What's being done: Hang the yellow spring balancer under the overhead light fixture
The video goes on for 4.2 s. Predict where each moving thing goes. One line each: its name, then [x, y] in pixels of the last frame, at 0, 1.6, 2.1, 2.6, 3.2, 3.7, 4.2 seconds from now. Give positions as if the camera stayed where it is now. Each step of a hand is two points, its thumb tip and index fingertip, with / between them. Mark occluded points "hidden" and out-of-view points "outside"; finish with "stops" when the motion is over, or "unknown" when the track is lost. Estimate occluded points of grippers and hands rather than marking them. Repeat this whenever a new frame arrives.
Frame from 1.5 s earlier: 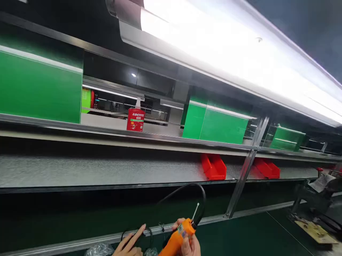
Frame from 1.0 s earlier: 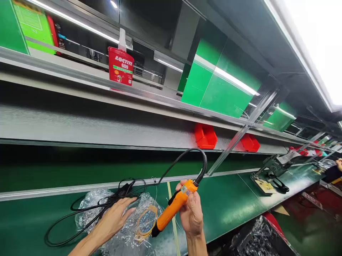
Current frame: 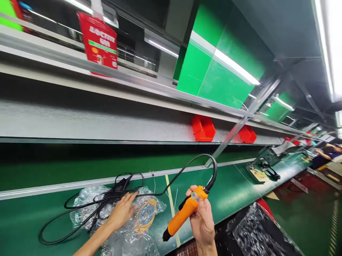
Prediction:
orange electric screwdriver with black cord: [185, 212] hidden hidden hidden [149, 217] hidden hidden
yellow spring balancer: [145, 215] [164, 172] [149, 201] [134, 211] [130, 230] [137, 236] [134, 236]
white zip tie: hidden hidden hidden hidden [190, 193] [175, 201] [156, 219]
left hand: [132, 204]/[135, 194] [164, 159]/[164, 166] unknown

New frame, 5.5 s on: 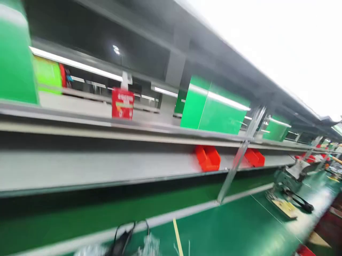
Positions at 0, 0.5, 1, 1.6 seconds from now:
white zip tie: hidden [100, 218] [128, 185] [160, 148]
right hand: outside [154, 202]/[138, 225] unknown

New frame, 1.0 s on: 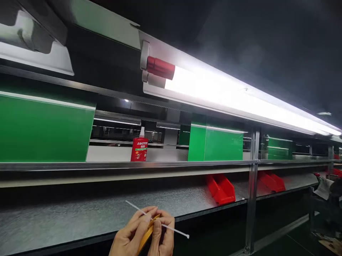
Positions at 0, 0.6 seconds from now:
white zip tie: [164, 227] [182, 192]

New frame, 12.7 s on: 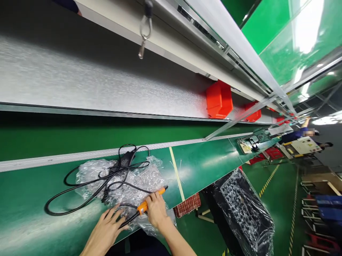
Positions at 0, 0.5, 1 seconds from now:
orange electric screwdriver with black cord: [151, 201] [161, 200] [165, 201]
left hand: [126, 222]/[126, 219] [135, 219]/[134, 207] [143, 218]/[139, 209]
right hand: [148, 207]/[146, 202] [190, 180]/[188, 178] [192, 176]/[190, 176]

